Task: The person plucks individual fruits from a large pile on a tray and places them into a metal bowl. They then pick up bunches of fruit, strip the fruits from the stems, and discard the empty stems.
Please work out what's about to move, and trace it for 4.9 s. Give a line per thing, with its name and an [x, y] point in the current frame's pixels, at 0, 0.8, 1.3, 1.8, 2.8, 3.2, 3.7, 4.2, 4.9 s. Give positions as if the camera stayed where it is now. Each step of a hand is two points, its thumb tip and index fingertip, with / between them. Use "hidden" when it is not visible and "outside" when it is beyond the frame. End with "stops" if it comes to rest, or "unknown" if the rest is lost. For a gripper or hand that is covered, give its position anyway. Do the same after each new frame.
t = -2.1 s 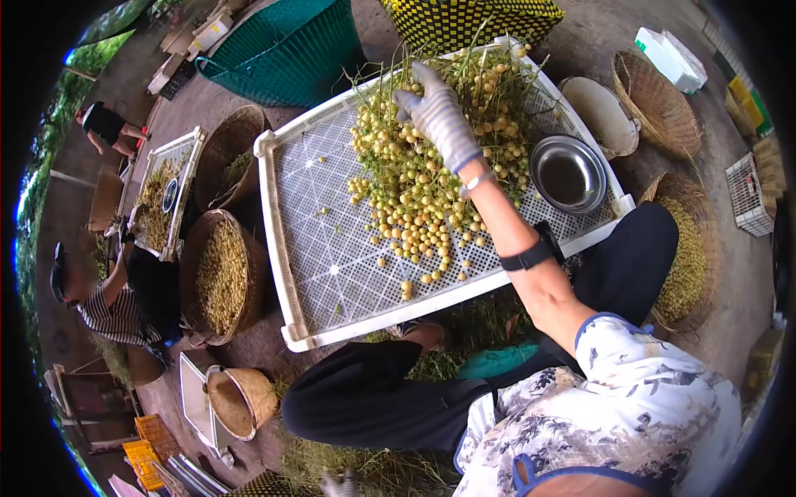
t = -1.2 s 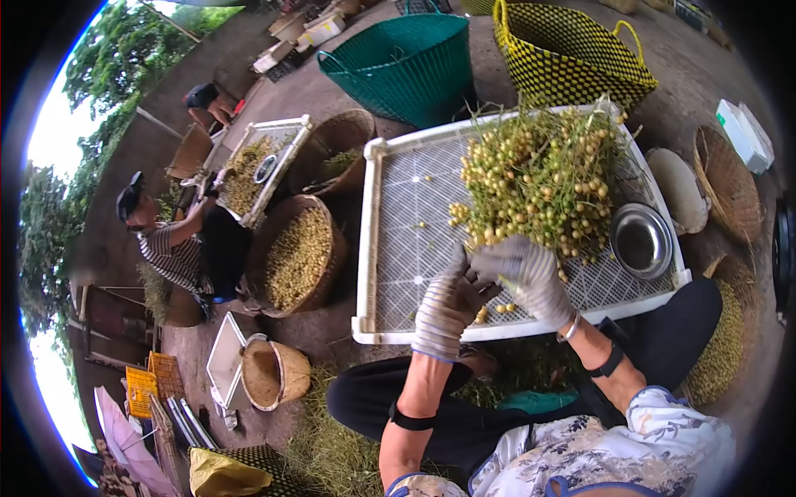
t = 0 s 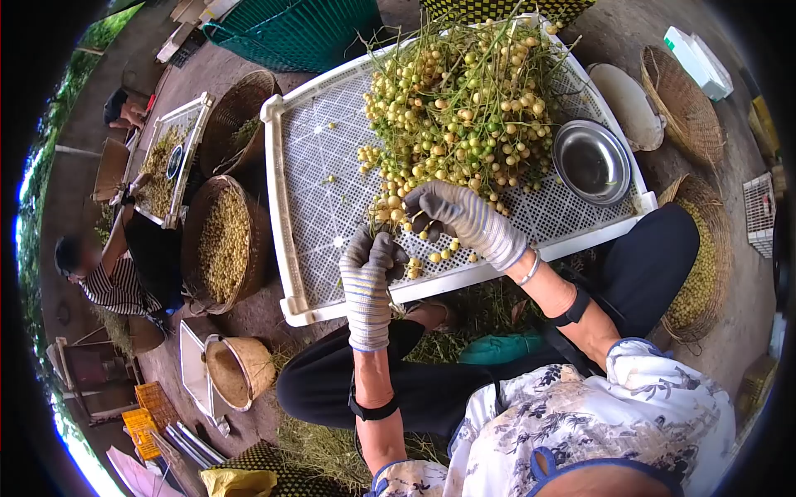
sprig of yellow fruit: [392, 221] [393, 217] [397, 223] [401, 224] [408, 250] [404, 244] [404, 245] [393, 251] hidden
left hand: [385, 233]/[392, 240] [382, 224]/[393, 223] [406, 228]/[407, 225] [409, 229]/[411, 233] [402, 236]/[407, 241] [397, 228]/[399, 234] [400, 227]/[401, 232] [386, 221]/[390, 226] [221, 412]/[221, 384]
right hand: [425, 200]/[410, 203] [416, 213]/[399, 195] [401, 226]/[396, 210] [408, 227]/[397, 214] [419, 235]/[414, 225] [410, 238]/[405, 218] [418, 224]/[404, 225] [399, 252]/[398, 241] [437, 210]/[433, 198]

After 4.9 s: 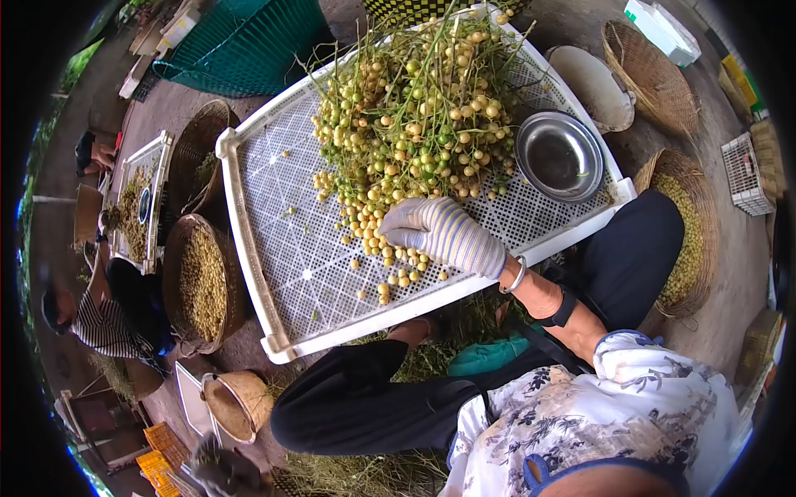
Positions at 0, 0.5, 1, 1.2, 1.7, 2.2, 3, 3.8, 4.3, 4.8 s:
long green stem with sparse yellow fruit: [430, 60] [437, 41] [400, 33] [399, 108] [318, 262] [343, 271] [367, 267] [364, 257] [359, 267] hidden
left hand: [218, 465]/[214, 438] [327, 457]/[327, 460] [317, 436]/[318, 416] [331, 284]/[375, 259] [347, 253]/[345, 244] [369, 268]/[369, 258] [371, 267]/[384, 275] [360, 264]/[368, 260] [361, 277]/[367, 273] [271, 465]/[270, 462]
right hand: [393, 239]/[388, 226] [425, 72]/[439, 50] [374, 45]/[377, 27] [382, 137]/[362, 118] [386, 255]/[370, 226] [394, 234]/[377, 240] [383, 248]/[370, 250] [392, 234]/[376, 235] [396, 217]/[383, 222] [402, 136]/[418, 102]

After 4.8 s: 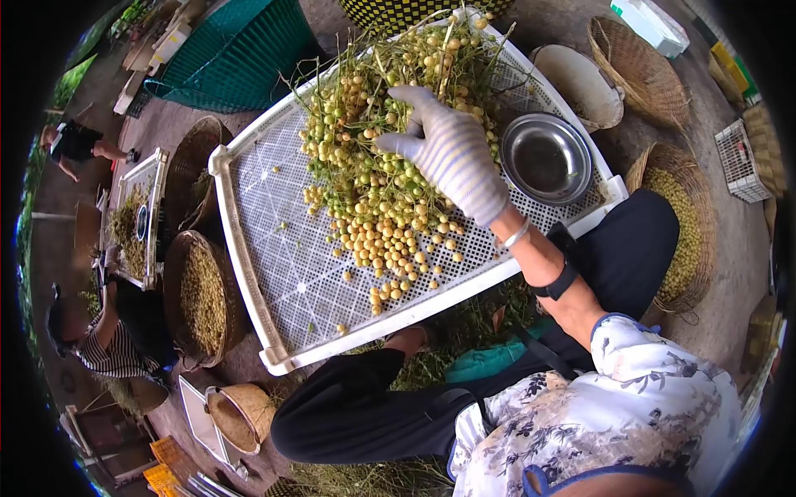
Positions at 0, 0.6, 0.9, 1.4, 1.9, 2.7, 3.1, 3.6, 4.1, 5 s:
sprig of unripe green fruit: hidden [407, 136] [339, 240] [346, 279] [367, 290] [359, 303] [257, 241] [245, 191] stops
long stem with yellow-green fruit: hidden hidden hidden hidden hidden hidden hidden hidden [287, 82] [311, 231]
left hand: [272, 474]/[271, 471] [362, 357]/[372, 338] [332, 238]/[343, 222] [353, 284]/[348, 274] [366, 314]/[362, 296] [359, 297]/[371, 298] [253, 249]/[250, 244] [280, 158]/[275, 158] [306, 97]/[304, 91] [312, 236]/[315, 234]
right hand: [380, 151]/[395, 115] [399, 140]/[396, 138] [382, 283]/[364, 270] [372, 285]/[358, 257] [372, 244]/[355, 238] [363, 245]/[363, 253] [369, 238]/[370, 244] [372, 231]/[373, 238] [371, 245]/[373, 250] [376, 208]/[377, 208]

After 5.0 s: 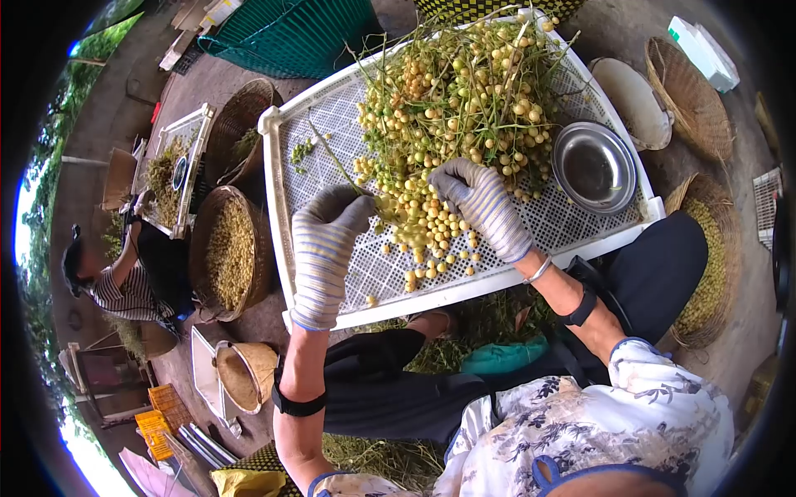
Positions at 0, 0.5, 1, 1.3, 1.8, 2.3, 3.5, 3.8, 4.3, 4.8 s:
long stem with yellow-green fruit: [367, 195] [391, 261] [362, 274] [386, 269] [413, 270] [411, 267] [402, 264] [398, 262] [404, 259] [416, 254]
left hand: [368, 200]/[370, 199] [401, 264]/[399, 260] [362, 279]/[357, 274] [392, 281]/[378, 272] [420, 270]/[403, 266] [408, 273]/[402, 264] [408, 256]/[398, 255] [401, 265]/[395, 256] [413, 262]/[406, 257] [400, 262]/[410, 255]
right hand: [432, 185]/[431, 185] [408, 264]/[402, 253] [413, 229]/[412, 215] [405, 245]/[393, 244] [408, 256]/[405, 247] [411, 252]/[408, 245] [402, 261]/[403, 247] [411, 243]/[403, 246] [410, 242]/[405, 235] [427, 209]/[423, 211]

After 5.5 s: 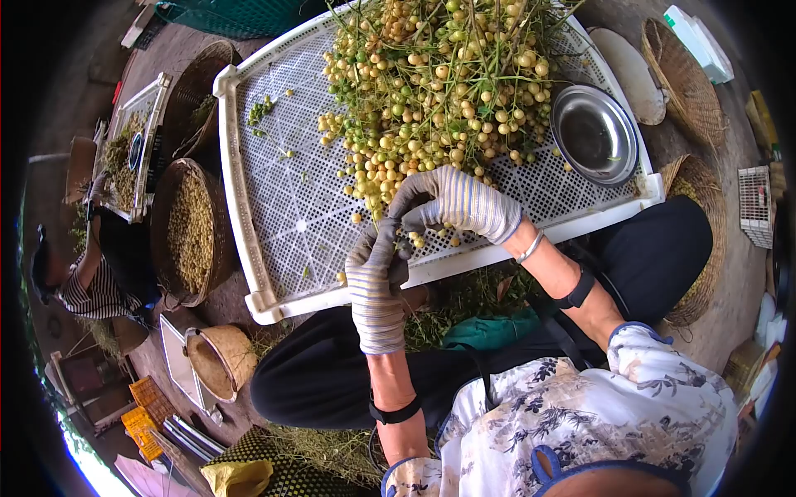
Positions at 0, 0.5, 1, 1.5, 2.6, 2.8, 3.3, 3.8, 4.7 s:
long stem with yellow-green fruit: [388, 224] [391, 228] [381, 229] [383, 230] [391, 220] [392, 220] [393, 218] [399, 224] [406, 229]
left hand: [392, 230]/[397, 228] [400, 229]/[395, 228] [380, 230]/[387, 226] [376, 235]/[384, 233] [390, 221]/[397, 221] [390, 221]/[396, 221] [391, 217]/[398, 220] [394, 213]/[399, 218] [389, 221]/[403, 217]
right hand: [404, 225]/[393, 216] [401, 231]/[392, 215] [398, 218]/[389, 212] [404, 187]/[400, 181] [396, 217]/[385, 196] [398, 208]/[385, 195] [391, 212]/[389, 189] [397, 207]/[384, 193] [414, 178]/[398, 171]

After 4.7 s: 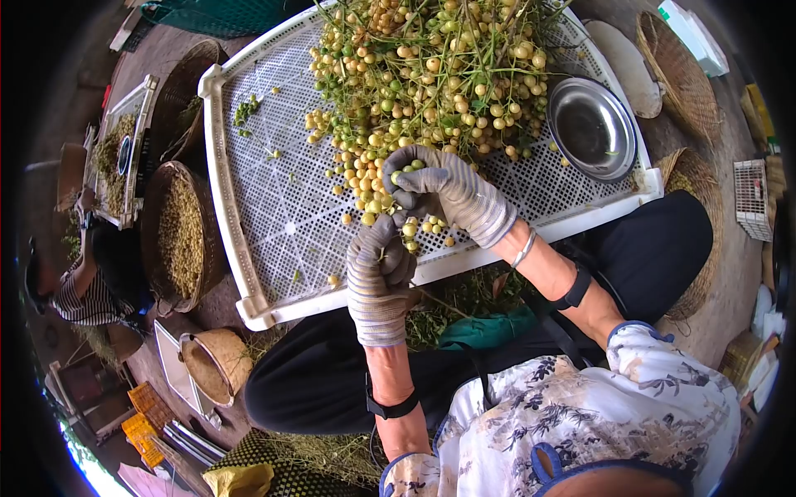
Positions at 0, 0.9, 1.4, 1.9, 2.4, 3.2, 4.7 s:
long stem with yellow-green fruit: [398, 231] [406, 227] [397, 239] [378, 229] hidden hidden hidden
thin branching stem with yellow fruit: hidden hidden hidden hidden [381, 117] [330, 93] [415, 133]
left hand: [379, 224]/[395, 219] [412, 223]/[421, 225] [373, 224]/[391, 222] [357, 221]/[372, 216] [401, 122]/[396, 119] [344, 94]/[344, 91] [421, 156]/[416, 139]
right hand: [406, 178]/[388, 171] [412, 218]/[389, 210] [401, 170]/[382, 182] [377, 215]/[371, 208] [413, 189]/[424, 174] [454, 134]/[442, 132] [481, 113]/[445, 116]

